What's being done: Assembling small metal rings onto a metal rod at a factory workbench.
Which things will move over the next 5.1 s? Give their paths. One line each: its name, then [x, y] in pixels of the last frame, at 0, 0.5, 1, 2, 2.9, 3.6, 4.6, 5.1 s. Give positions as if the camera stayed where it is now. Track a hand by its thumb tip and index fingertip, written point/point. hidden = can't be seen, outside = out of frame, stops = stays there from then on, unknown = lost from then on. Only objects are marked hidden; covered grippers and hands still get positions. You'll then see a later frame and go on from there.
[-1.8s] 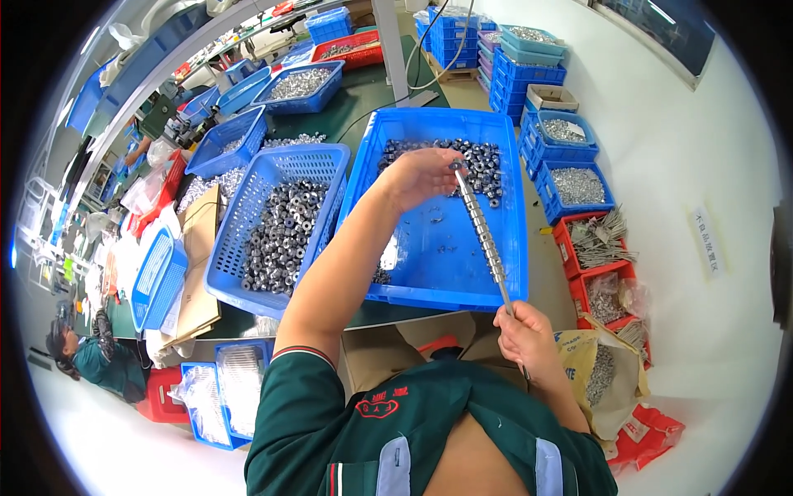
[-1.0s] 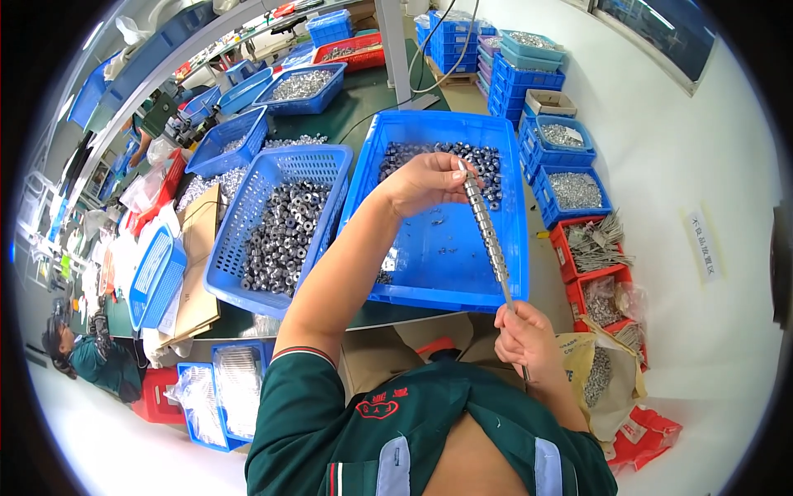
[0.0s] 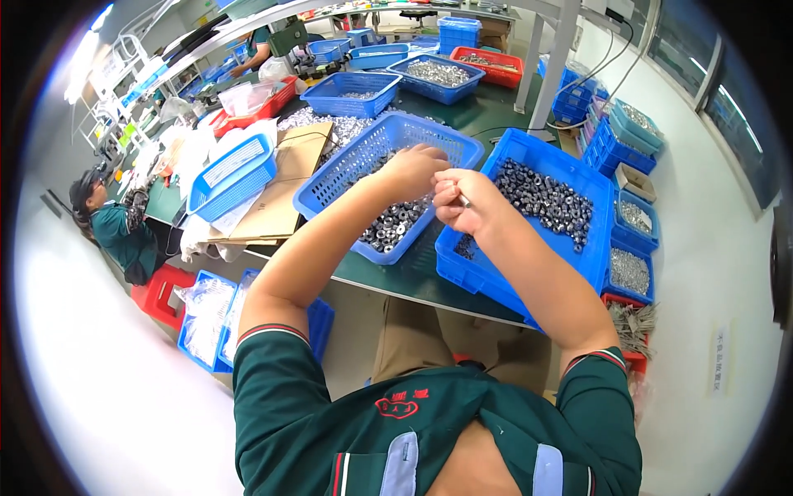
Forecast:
long metal rod: [456, 196] [491, 253] [586, 300] [567, 311] [573, 288] [578, 288] stops
small metal ring: hidden hidden hidden [547, 207] [574, 244] [580, 261] [578, 274] [579, 277]
left hand: [439, 187]/[451, 175] [427, 190]/[440, 177] [544, 187]/[555, 179] [544, 197]/[546, 198] [573, 240]/[586, 230] [516, 235]/[512, 227] [506, 211]/[498, 188] [518, 219]/[521, 202]
right hand: [436, 175]/[445, 178] [508, 287]/[498, 297] [576, 339]/[566, 341] [561, 352]/[554, 355] [571, 326]/[558, 331] stops

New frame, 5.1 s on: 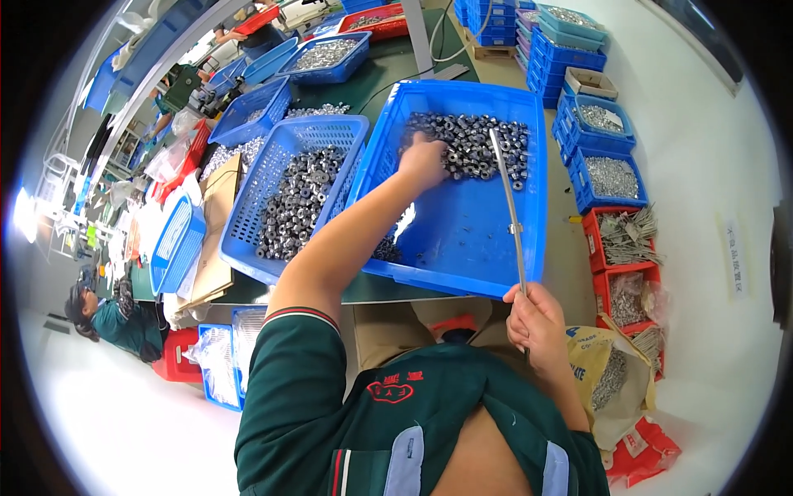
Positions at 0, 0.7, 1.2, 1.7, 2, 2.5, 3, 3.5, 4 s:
long metal rod: [518, 241] [522, 241] [523, 243] [525, 244] [526, 248] [524, 247] [504, 256] [511, 240] [515, 237]
small metal ring: [515, 228] [522, 235] [523, 239] [525, 243] [526, 245] [524, 248] [506, 267] [512, 244] [516, 242]
small metal ring: hidden hidden hidden hidden hidden hidden [474, 140] [501, 187] [515, 233]
left hand: [447, 173]/[446, 153] [418, 148]/[420, 145] [427, 155]/[429, 144] [464, 181]/[484, 163] [425, 156]/[430, 147] [452, 143]/[457, 141] [462, 133]/[479, 133] [495, 184]/[507, 181] [499, 218]/[515, 211]

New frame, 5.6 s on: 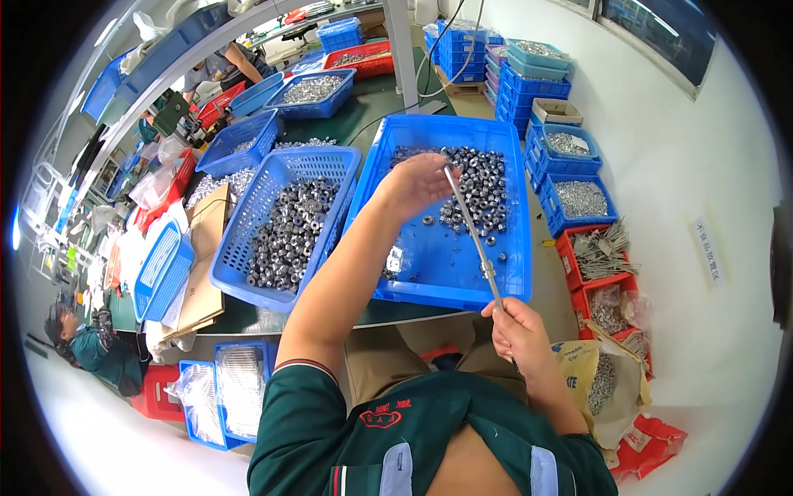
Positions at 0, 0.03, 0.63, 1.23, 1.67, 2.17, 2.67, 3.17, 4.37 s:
long metal rod: [486, 263] [486, 263] [492, 270] [496, 257] [503, 256] [501, 268] [489, 270] [488, 270] [506, 270]
small metal ring: [489, 273] [490, 273] [496, 279] [497, 260] [507, 268] [504, 280] [494, 284] [494, 286] hidden
small metal ring: [444, 164] [448, 165] [457, 189] [491, 244] hidden hidden hidden hidden hidden
left hand: [437, 156]/[446, 157] [439, 157]/[448, 157] [456, 182]/[462, 181] [483, 240]/[496, 233] [430, 221]/[430, 209] [430, 172]/[438, 172] [440, 164]/[451, 166] [435, 165]/[444, 166] [441, 225]/[444, 213]
right hand: [496, 310]/[487, 316] [497, 310]/[488, 316] [507, 314]/[495, 323] [502, 294]/[491, 302] [512, 300]/[502, 307] [510, 314]/[500, 320] [502, 317]/[492, 322] [505, 317]/[494, 327] [517, 310]/[504, 318]

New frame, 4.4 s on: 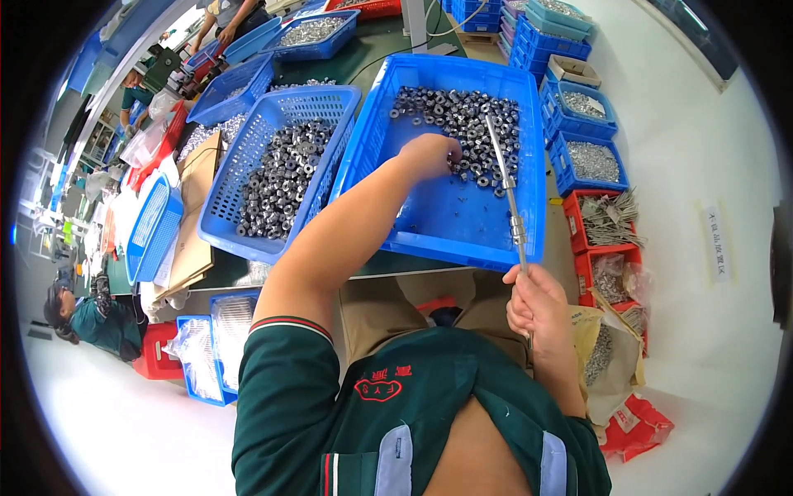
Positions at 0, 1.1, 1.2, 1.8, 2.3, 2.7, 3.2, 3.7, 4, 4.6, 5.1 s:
long metal rod: [517, 228] [507, 227] [506, 227] [506, 228] [506, 216] [513, 216] [514, 232] [503, 235] [503, 227] [502, 225] [507, 219]
small metal ring: hidden [468, 117] [479, 134] [485, 150] [502, 191] hidden hidden hidden hidden hidden hidden
small metal ring: hidden hidden hidden hidden hidden hidden hidden [461, 120] [468, 118] [459, 112] [499, 190]
left hand: [447, 172]/[451, 160] [463, 113]/[475, 114] [471, 121]/[485, 125] [477, 141]/[495, 141] [495, 180]/[515, 178] [497, 167]/[509, 169] [451, 177]/[455, 168] [451, 114]/[460, 111] [457, 107]/[474, 115] [452, 106]/[468, 112] [496, 183]/[508, 188]

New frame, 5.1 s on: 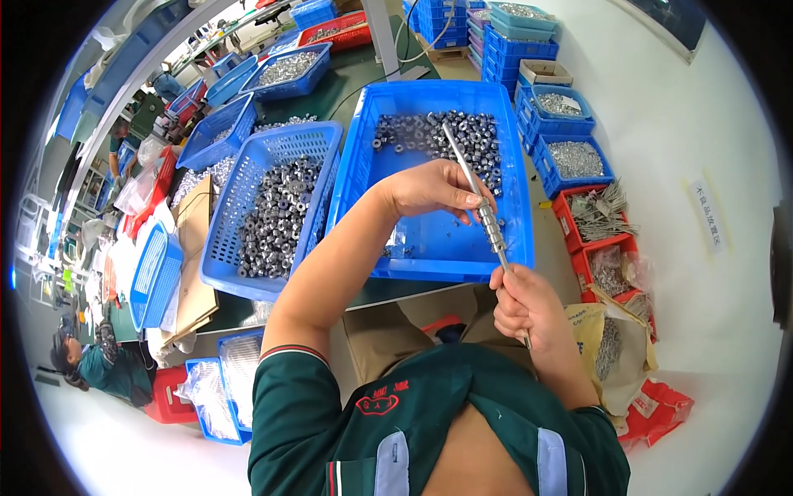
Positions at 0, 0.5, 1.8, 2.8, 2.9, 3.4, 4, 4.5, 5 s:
long metal rod: [494, 233] [507, 239] [490, 242] [509, 236] [509, 235] [499, 248] [491, 240] [503, 237] [517, 244]
small metal ring: hidden hidden hidden hidden hidden [441, 149] [450, 138] [486, 187] hidden
left hand: [479, 200]/[492, 203] [438, 177]/[437, 167] [436, 125]/[449, 136] [444, 175]/[444, 172] [439, 188]/[440, 179] [434, 146]/[438, 145] [440, 133]/[451, 130] [478, 173]/[491, 182] [448, 201]/[452, 190]
right hand: [511, 272]/[500, 286] [521, 279]/[511, 292] [503, 291]/[495, 301] [517, 278]/[508, 289] [519, 278]/[510, 290] [510, 292]/[503, 302] [504, 289]/[498, 299] [510, 281]/[503, 290] [523, 286]/[515, 295]

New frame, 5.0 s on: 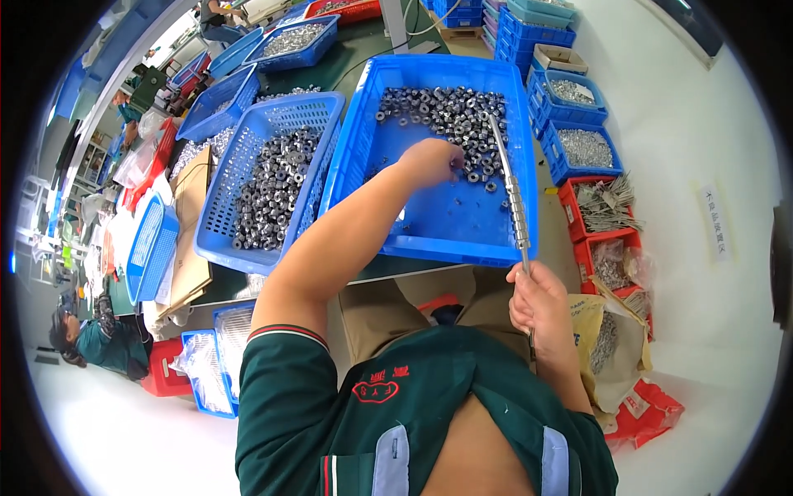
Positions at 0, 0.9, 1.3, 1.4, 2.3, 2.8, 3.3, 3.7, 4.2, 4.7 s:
long metal rod: [520, 228] [498, 223] [494, 222] [492, 218] [526, 219] [527, 233] [516, 238] [498, 237] [494, 236] [497, 229]
small metal ring: hidden hidden hidden hidden hidden hidden [457, 134] [455, 124] [448, 122] [476, 162]
left hand: [452, 178]/[456, 167] [451, 109]/[463, 109] [449, 103]/[463, 105] [448, 100]/[463, 103] [468, 139]/[473, 140] [460, 175]/[469, 166] [453, 145]/[457, 131] [449, 116]/[463, 118] [443, 113]/[454, 119] [469, 158]/[490, 156]
right hand: [524, 272]/[514, 281] [505, 278]/[498, 284] [504, 278]/[496, 288] [501, 277]/[494, 287] [527, 263]/[517, 274] [529, 274]/[519, 284] [519, 284]/[514, 291] [509, 289]/[502, 295] [509, 287]/[500, 296] [512, 276]/[502, 289]

